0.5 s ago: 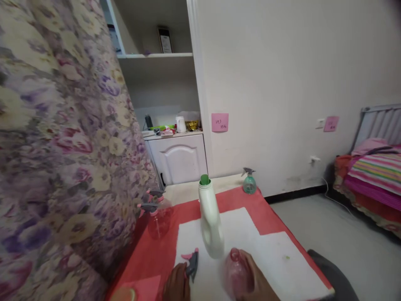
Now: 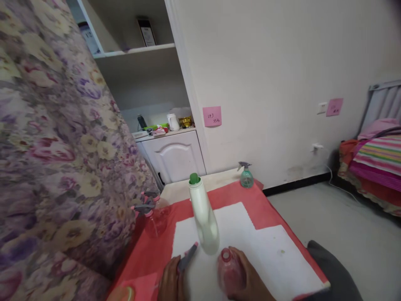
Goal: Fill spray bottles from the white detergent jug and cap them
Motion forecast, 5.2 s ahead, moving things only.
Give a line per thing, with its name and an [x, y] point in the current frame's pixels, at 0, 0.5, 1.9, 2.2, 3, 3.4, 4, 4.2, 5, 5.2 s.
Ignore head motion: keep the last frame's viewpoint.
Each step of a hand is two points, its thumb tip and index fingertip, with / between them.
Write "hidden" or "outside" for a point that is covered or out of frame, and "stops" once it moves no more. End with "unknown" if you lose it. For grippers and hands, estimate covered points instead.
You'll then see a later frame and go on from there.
clear pink spray bottle body: [229, 271] [230, 273] [228, 273] [233, 275] [234, 274] [233, 279] [229, 282] stops
grey and pink trigger spray head: [187, 258] [189, 246] [207, 246] [221, 243] [222, 246] [221, 247] [222, 246] stops
left hand: [179, 272]/[178, 260] [199, 254]/[190, 243] [221, 251]/[208, 245] [233, 249]/[225, 248] [235, 254]/[226, 253] [232, 260]/[227, 251] [224, 241]/[225, 252] stops
right hand: [233, 296]/[229, 250] [226, 290]/[228, 250] [230, 299]/[229, 249] [228, 297]/[229, 250] [234, 279]/[231, 247] [226, 258]/[219, 255] [225, 257]/[222, 258] [225, 256]/[223, 257] [225, 259]/[222, 258] [221, 261]/[222, 253]

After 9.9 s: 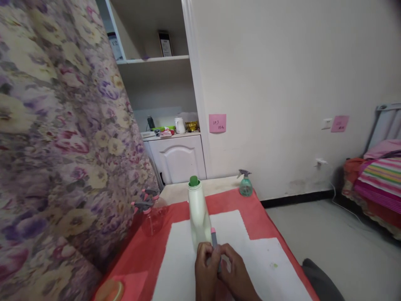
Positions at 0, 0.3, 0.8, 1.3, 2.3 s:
clear pink spray bottle body: [221, 289] [221, 288] [222, 290] [221, 290] [221, 277]
left hand: [219, 244]/[216, 257] [218, 246]/[215, 258] [221, 246]/[217, 257] [217, 243]/[217, 257] [210, 250]/[217, 260]
right hand: [216, 257]/[214, 262] [216, 260]/[212, 259] [216, 256]/[215, 258] [217, 260]/[214, 260] [216, 288]/[215, 255]

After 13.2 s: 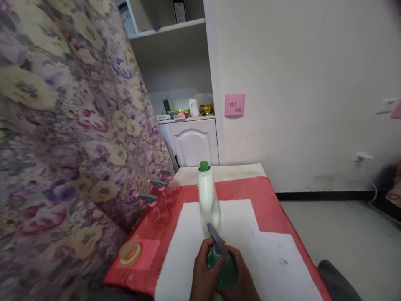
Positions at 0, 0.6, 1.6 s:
grey and green trigger spray head: [217, 240] [201, 230] [138, 229]
left hand: [225, 255]/[221, 244] [210, 245]/[208, 230] [155, 233]/[156, 222]

